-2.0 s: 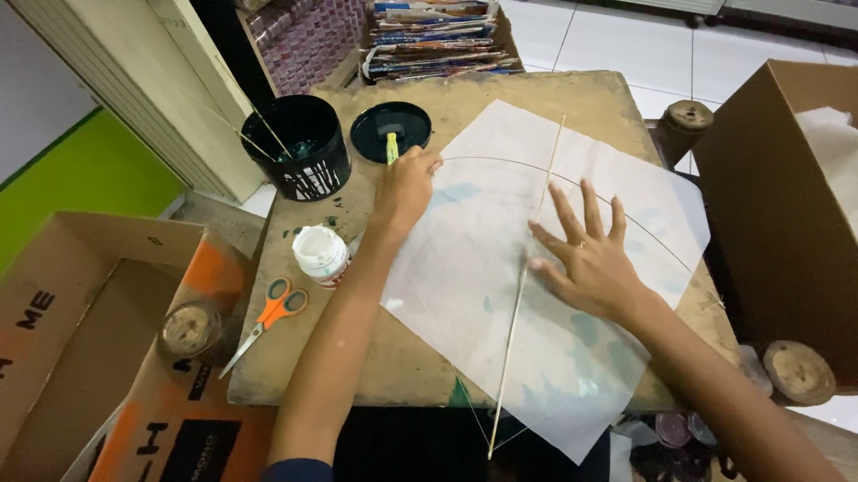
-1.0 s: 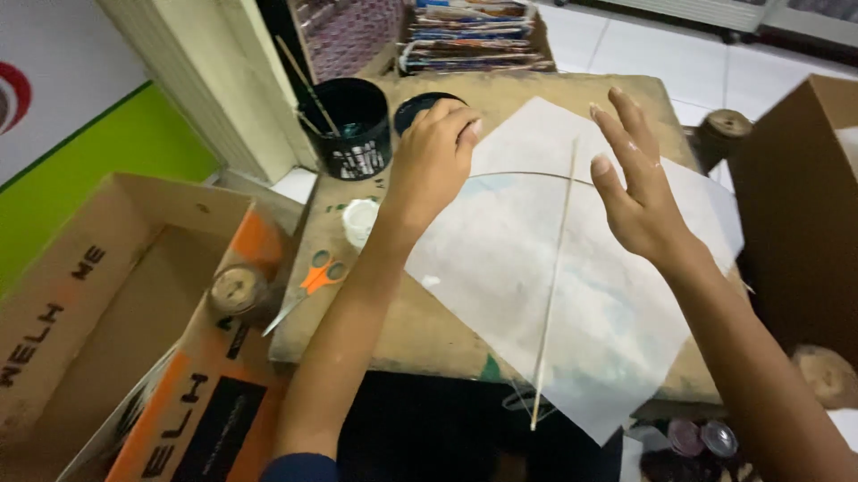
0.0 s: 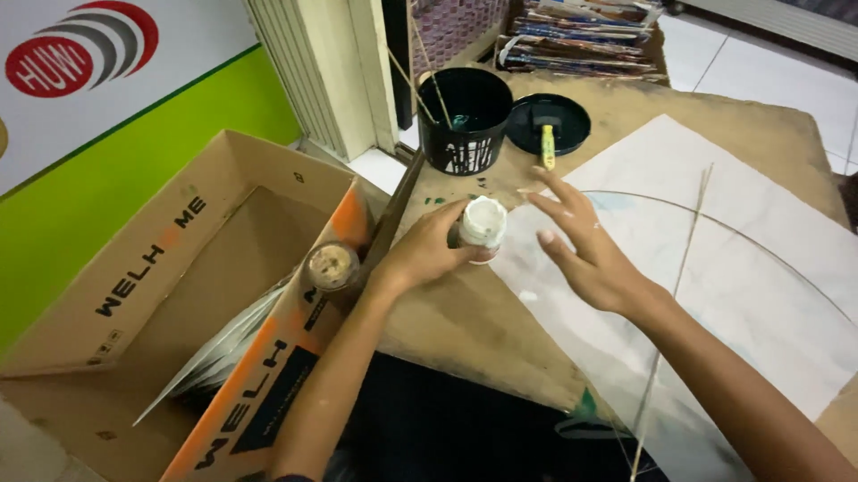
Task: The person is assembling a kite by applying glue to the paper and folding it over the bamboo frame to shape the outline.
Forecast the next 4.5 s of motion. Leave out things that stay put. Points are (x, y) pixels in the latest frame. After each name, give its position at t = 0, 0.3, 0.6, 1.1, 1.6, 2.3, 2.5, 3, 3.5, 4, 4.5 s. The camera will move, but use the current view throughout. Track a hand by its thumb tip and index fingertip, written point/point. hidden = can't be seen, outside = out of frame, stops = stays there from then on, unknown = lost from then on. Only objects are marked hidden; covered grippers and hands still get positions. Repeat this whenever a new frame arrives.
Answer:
white glue jar with red label: (480, 228) (543, 213) (575, 227) (569, 225) (558, 217) (557, 224) (556, 230) (544, 224) (543, 222) (546, 231) (549, 232)
left hand: (496, 255)/(480, 208) (544, 244)/(551, 187) (564, 252)/(591, 210) (565, 242)/(590, 222) (555, 239)/(573, 200) (548, 252)/(566, 201) (545, 257)/(567, 206) (537, 255)/(554, 200) (536, 251)/(549, 197) (539, 260)/(557, 208) (543, 261)/(560, 207)
right hand: (540, 234)/(523, 194) (616, 257)/(599, 204) (585, 319)/(588, 250) (569, 292)/(578, 257) (587, 298)/(581, 229) (606, 285)/(582, 233) (607, 288)/(586, 243) (599, 270)/(579, 227) (628, 266)/(591, 225) (594, 279)/(574, 237) (594, 276)/(580, 230)

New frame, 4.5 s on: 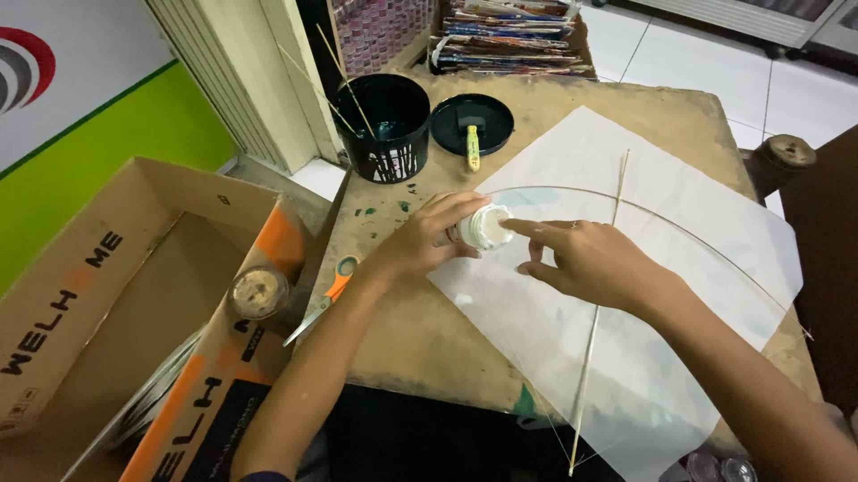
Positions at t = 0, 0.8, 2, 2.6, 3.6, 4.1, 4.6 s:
bamboo kite frame: (601, 287) (601, 287) (598, 296) (608, 293) (618, 288) stops
white glue jar with red label: (484, 228) (441, 234) (398, 246) stops
left hand: (481, 256)/(491, 202) (446, 267)/(442, 207) (555, 207)/(562, 192) (550, 196)/(544, 198) (566, 187)/(561, 192) stops
right hand: (528, 266)/(512, 223) (499, 255)/(476, 209) (681, 211)/(679, 183) (663, 222)/(662, 186) (626, 222)/(629, 186) (638, 229)/(643, 195) (627, 245)/(623, 219)

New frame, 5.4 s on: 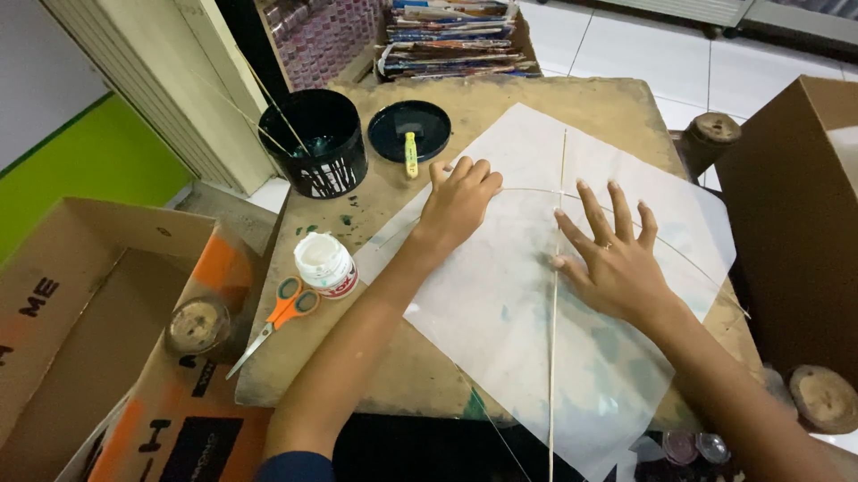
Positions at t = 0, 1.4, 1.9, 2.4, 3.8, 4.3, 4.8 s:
bamboo kite frame: (555, 280) (557, 289) (559, 286) (548, 289) (543, 282) (559, 282) (534, 232)
left hand: (497, 183)/(495, 188) (500, 187)/(500, 189) (502, 188)/(500, 192) (501, 189)/(498, 191) (498, 179)/(496, 182) (509, 169)/(509, 176) (513, 128)/(515, 122)
right hand: (556, 256)/(557, 218) (563, 166)/(571, 147) (563, 232)/(566, 201) (555, 176)/(571, 151) (548, 354)/(532, 300) (644, 227)/(659, 163) (732, 235)/(733, 163)

